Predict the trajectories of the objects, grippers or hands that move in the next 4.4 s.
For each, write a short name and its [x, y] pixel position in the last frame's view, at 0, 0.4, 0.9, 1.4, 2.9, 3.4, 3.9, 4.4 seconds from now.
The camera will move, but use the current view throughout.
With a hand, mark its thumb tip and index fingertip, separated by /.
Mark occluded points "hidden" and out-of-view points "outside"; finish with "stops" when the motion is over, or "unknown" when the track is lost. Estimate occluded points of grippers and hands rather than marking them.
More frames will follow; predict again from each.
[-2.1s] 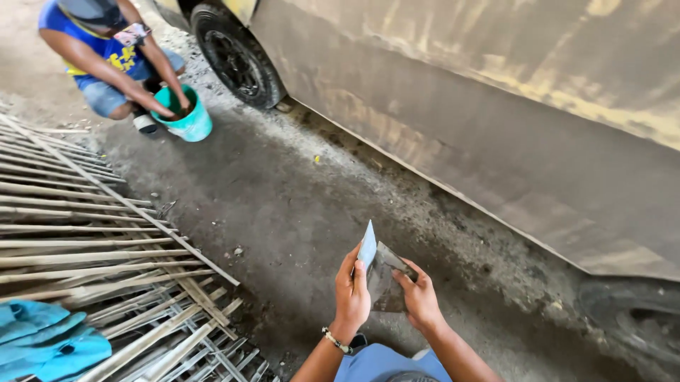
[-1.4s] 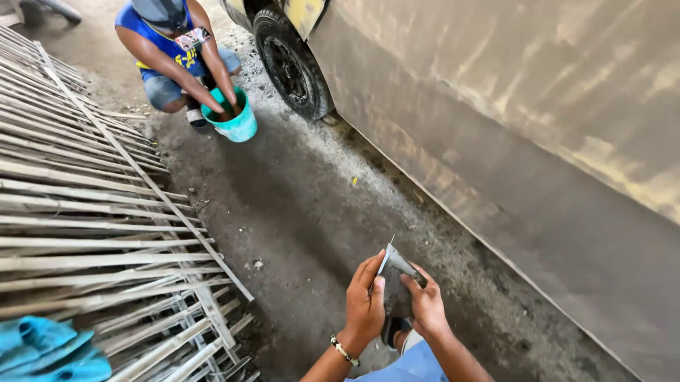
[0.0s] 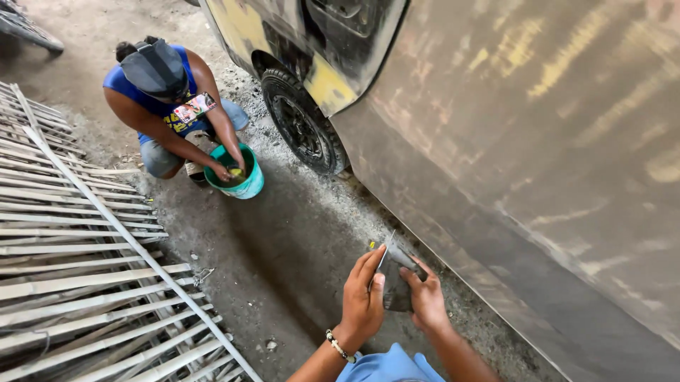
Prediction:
metal putty scraper blade: [380, 262] [365, 246] [356, 246] [358, 247] [357, 254] [383, 253] [403, 247] [446, 239]
metal putty scraper blade: [399, 277] [387, 265] [380, 262] [380, 264] [418, 233] [442, 247] [437, 265] [478, 332]
left hand: [379, 274]/[382, 248] [362, 260]/[365, 234] [355, 257]/[357, 232] [357, 257]/[362, 232] [328, 238]/[345, 239] [356, 236]/[374, 236] [384, 226]/[400, 230] [428, 213]/[442, 217]
right hand: [403, 272]/[401, 258] [390, 256]/[388, 242] [381, 254]/[379, 241] [384, 255]/[381, 242] [434, 237]/[439, 222] [457, 258]/[463, 242] [435, 282]/[436, 259] [497, 335]/[496, 328]

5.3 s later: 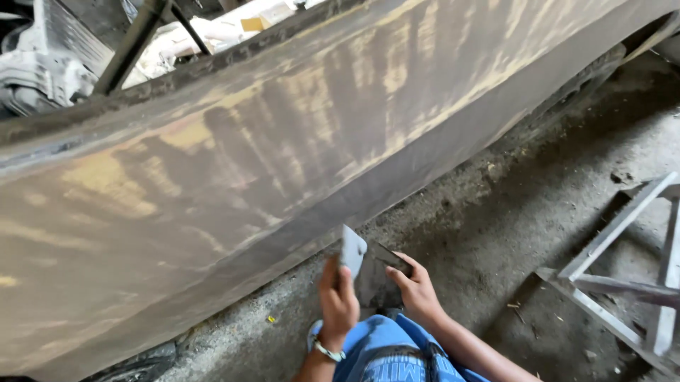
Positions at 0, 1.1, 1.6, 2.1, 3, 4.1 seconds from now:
metal putty scraper blade: [352, 253] [330, 259] [258, 259] [250, 254] [270, 236] [261, 238]
metal putty scraper blade: [380, 276] [386, 244] [333, 253] [327, 247] [330, 247] [320, 235]
left hand: [345, 266]/[351, 253] [332, 272]/[329, 250] [261, 274]/[268, 250] [247, 265]/[259, 245] [268, 244]/[279, 230] [261, 247]/[271, 228]
right hand: [387, 268]/[383, 257] [398, 241]/[396, 235] [342, 249]/[342, 249] [334, 244]/[335, 244] [336, 243]/[340, 240] [324, 233]/[330, 222]

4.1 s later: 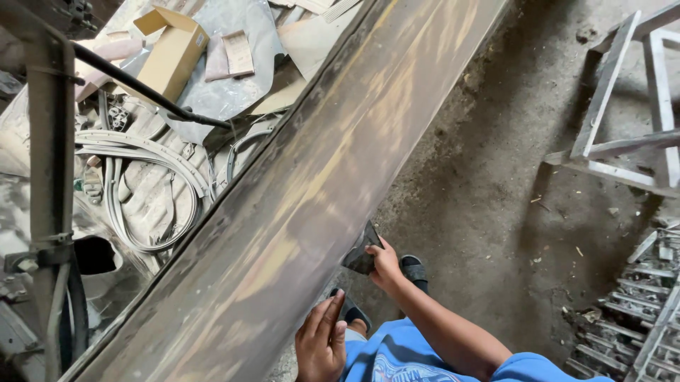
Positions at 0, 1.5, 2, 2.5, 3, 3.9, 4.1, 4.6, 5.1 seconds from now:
metal putty scraper blade: [337, 311] outside outside outside outside outside outside outside hidden
metal putty scraper blade: [363, 250] [374, 305] [366, 280] [350, 280] [345, 297] [355, 362] [359, 352] [369, 308] [357, 314]
left hand: [342, 320]/[339, 294] outside outside outside outside outside outside outside outside
right hand: [367, 247]/[365, 231] [379, 303]/[377, 295] [371, 275]/[370, 272] [354, 275]/[353, 269] [350, 294]/[348, 281] [366, 371]/[358, 341] [367, 353]/[360, 335] [376, 306]/[376, 298] [363, 312]/[362, 304]

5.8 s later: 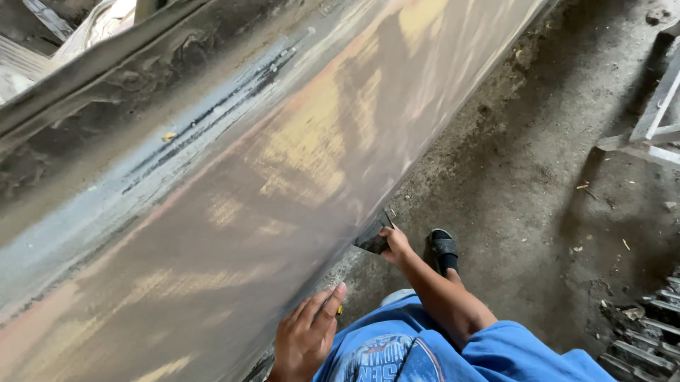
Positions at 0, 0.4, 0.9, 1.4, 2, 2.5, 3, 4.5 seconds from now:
metal putty scraper blade: hidden hidden [335, 305] [325, 346] [322, 324] [324, 316] [324, 321] [344, 318]
metal putty scraper blade: [374, 233] [366, 246] [355, 268] [377, 284] [361, 258] [356, 256] [351, 273] [373, 244]
left hand: [333, 314]/[342, 285] [330, 318]/[339, 288] [319, 339]/[327, 312] [308, 361]/[309, 343] [311, 340]/[313, 318] [311, 334]/[316, 313] [309, 342]/[310, 323] [324, 333]/[330, 319]
right hand: [380, 231]/[380, 223] [373, 242]/[372, 234] [364, 266]/[364, 247] [388, 288]/[384, 264] [366, 256]/[365, 246] [360, 253]/[364, 241] [351, 278]/[356, 260] [381, 243]/[379, 227]

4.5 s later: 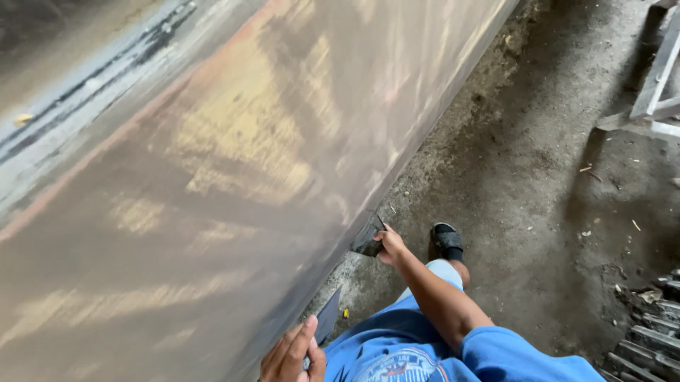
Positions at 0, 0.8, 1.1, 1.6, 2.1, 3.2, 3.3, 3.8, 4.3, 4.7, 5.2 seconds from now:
metal putty scraper blade: [327, 316] [326, 315] [321, 324] [348, 313] [353, 299] [365, 289] [370, 288] [373, 286] [364, 299] [344, 307] [365, 310]
metal putty scraper blade: [368, 238] [355, 259] [352, 283] [387, 234] [383, 231] [408, 232] [403, 230] [387, 216] [387, 218] [400, 242] [389, 241]
left hand: [306, 336]/[310, 319] [309, 335]/[306, 317] [300, 341]/[297, 326] [330, 330]/[334, 313] [333, 316]/[338, 299] [344, 305]/[350, 285] [348, 303]/[356, 286] [353, 303]/[360, 287] [341, 314]/[350, 296] [325, 321]/[327, 302] [345, 329]/[350, 311]
right hand: [375, 235]/[372, 220] [362, 262]/[360, 239] [358, 291]/[352, 257] [396, 235]/[397, 220] [390, 230]/[385, 215] [417, 234]/[414, 217] [411, 231]/[406, 216] [395, 215]/[392, 200] [397, 221]/[394, 203] [414, 244]/[408, 222] [396, 244]/[394, 236]

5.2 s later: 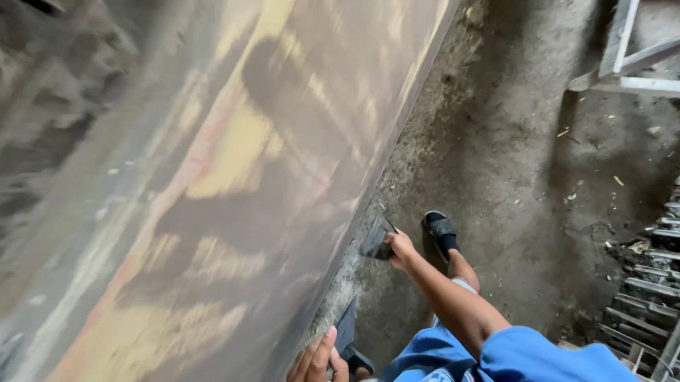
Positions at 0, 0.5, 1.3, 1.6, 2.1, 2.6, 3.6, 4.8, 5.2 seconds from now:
metal putty scraper blade: [345, 327] [333, 334] outside outside outside outside outside outside hidden
metal putty scraper blade: [377, 237] [361, 239] [328, 322] [366, 340] [353, 317] [349, 296] [343, 305] [360, 340] [364, 295]
left hand: [328, 350]/[328, 332] [319, 352]/[317, 336] outside outside outside outside outside outside unknown
right hand: [385, 239]/[382, 231] [366, 240]/[364, 231] [347, 332]/[335, 299] [380, 343]/[373, 325] [361, 315]/[360, 304] [353, 298]/[351, 284] [344, 306]/[344, 290] [367, 340]/[363, 335] [368, 293]/[368, 290]

